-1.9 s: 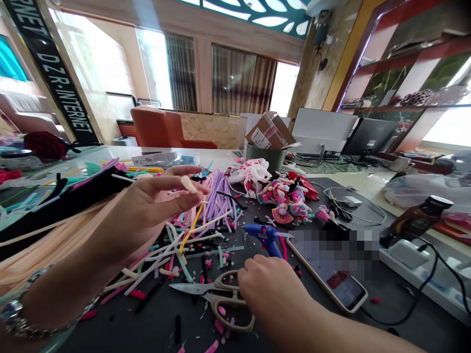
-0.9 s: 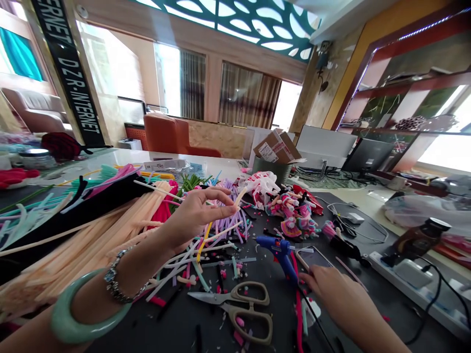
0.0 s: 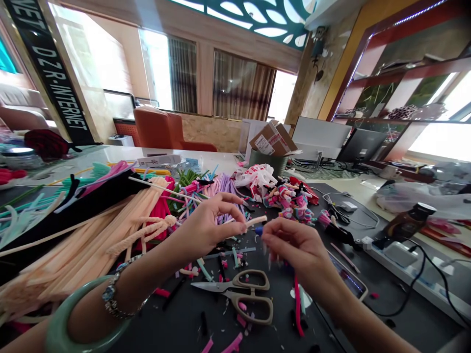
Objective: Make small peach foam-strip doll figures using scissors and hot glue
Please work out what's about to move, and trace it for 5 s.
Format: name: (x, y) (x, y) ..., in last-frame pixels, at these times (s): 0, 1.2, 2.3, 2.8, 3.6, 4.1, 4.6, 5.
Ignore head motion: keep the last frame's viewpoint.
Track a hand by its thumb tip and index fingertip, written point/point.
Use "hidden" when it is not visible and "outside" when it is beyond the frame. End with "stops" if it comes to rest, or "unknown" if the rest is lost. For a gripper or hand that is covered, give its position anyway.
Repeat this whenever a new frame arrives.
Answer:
short peach fuzzy strip: (255, 222) (237, 194) (238, 203) (250, 222) (254, 226) stops
blue hot glue gun: (261, 231) (261, 231) (284, 232) (293, 244) stops
left hand: (250, 229)/(246, 233) (231, 204)/(227, 206) (234, 209)/(231, 211) (244, 224)/(240, 231) (248, 228)/(243, 236) stops
right hand: (260, 233)/(258, 240) (289, 274)/(295, 279) (276, 245)/(275, 243) (281, 256)/(283, 255) (280, 257)/(280, 265) stops

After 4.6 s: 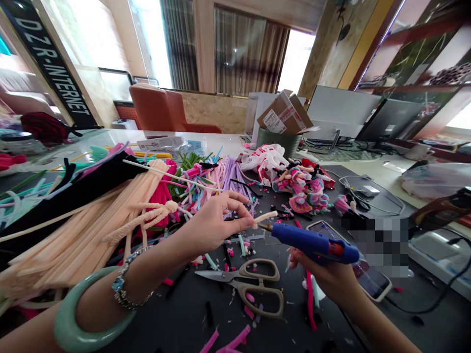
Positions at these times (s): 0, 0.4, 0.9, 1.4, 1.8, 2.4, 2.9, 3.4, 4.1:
short peach fuzzy strip: (265, 216) (265, 216) (264, 215) (264, 216) (264, 216) (261, 212) (256, 207) (258, 207) (263, 220)
blue hot glue gun: (314, 244) (316, 244) (315, 245) (317, 246) (318, 245) (319, 236) (293, 233) stops
right hand: (294, 252)/(293, 256) (294, 251)/(294, 255) (294, 251)/(295, 253) (294, 253)/(296, 254) (295, 252)/(298, 253) (298, 242)/(297, 247) (287, 238)/(294, 244) (312, 252)/(322, 245) (292, 221)/(280, 221)

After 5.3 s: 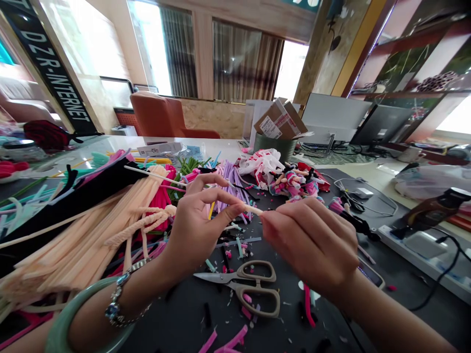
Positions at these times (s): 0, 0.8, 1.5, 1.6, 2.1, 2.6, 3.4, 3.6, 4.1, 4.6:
short peach fuzzy strip: (252, 210) (257, 217) (253, 213) (252, 212) (256, 213) (256, 219) (256, 219) (255, 215) (256, 207) (257, 203)
left hand: (244, 205)/(239, 207) (245, 206)/(247, 217) (244, 205)/(242, 211) (243, 203)/(241, 210) (245, 207)/(243, 215) (248, 218)/(246, 227) (246, 219)/(245, 226) (243, 215)/(242, 223) (241, 207)/(241, 207) (238, 207)/(232, 201)
right hand: (268, 222)/(268, 221) (271, 239)/(267, 238) (268, 232)/(264, 228) (267, 224)/(265, 220) (270, 209)/(271, 208) (274, 207)/(271, 209) (275, 208)/(270, 210) (273, 208)/(270, 210) (273, 206)/(272, 204) (272, 208)/(273, 206)

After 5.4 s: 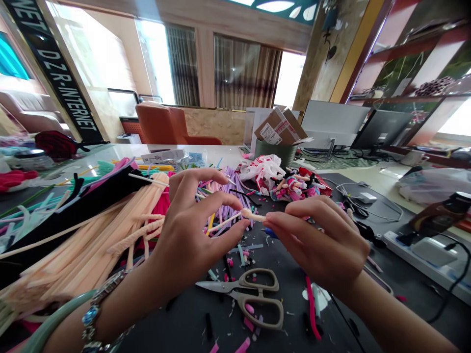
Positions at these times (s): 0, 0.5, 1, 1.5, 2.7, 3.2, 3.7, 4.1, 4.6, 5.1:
short peach fuzzy strip: (254, 217) (254, 218) (252, 220) (260, 207) (265, 200) (262, 206) (255, 217) stops
left hand: (242, 216)/(240, 212) (241, 214)/(239, 212) (232, 213)/(240, 216) (193, 175)/(189, 184) (201, 181)/(198, 186) (232, 210)/(222, 220) (246, 217)/(242, 212) (243, 218)/(239, 218) (226, 201)/(237, 209) (230, 205)/(233, 207)
right hand: (275, 219)/(271, 224) (276, 219)/(271, 224) (273, 219)/(272, 223) (278, 211)/(276, 213) (281, 207)/(282, 204) (279, 211)/(280, 210) (272, 218)/(271, 217) (271, 224)/(267, 224) stops

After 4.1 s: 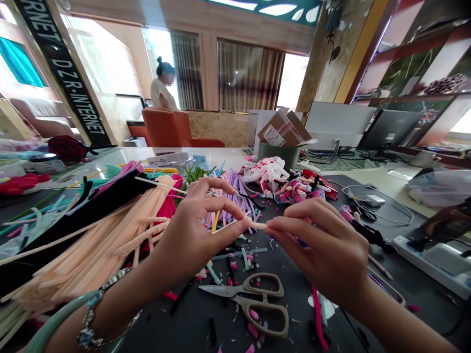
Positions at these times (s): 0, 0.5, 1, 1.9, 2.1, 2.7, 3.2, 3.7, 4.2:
left hand: (247, 222)/(243, 222) (230, 205)/(241, 213) (234, 209)/(237, 211) (232, 202)/(233, 208) (233, 208)/(235, 220) (238, 212)/(241, 224) (237, 210)/(234, 225) (237, 208)/(242, 215) (250, 225)/(250, 228)

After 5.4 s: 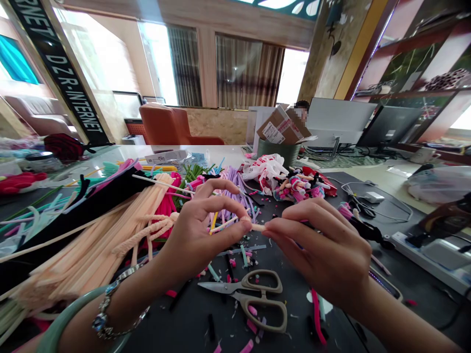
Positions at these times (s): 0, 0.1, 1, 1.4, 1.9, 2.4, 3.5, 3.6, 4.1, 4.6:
left hand: (250, 223)/(247, 222) (249, 221)/(247, 223) (250, 225)/(246, 220) (251, 226)/(245, 220) (249, 219)/(246, 220) (247, 220)/(244, 223) (257, 233)/(256, 240) (255, 232)/(254, 239) (250, 226)/(250, 231) (254, 228)/(251, 231)
right hand: (272, 228)/(271, 232) (272, 228)/(271, 232) (271, 230)/(271, 229) (270, 230)/(269, 229) (269, 229)/(270, 227) (270, 231)/(268, 231) (267, 231)/(260, 226) (265, 229)/(259, 227) (263, 231)/(255, 234) (262, 230)/(259, 234)

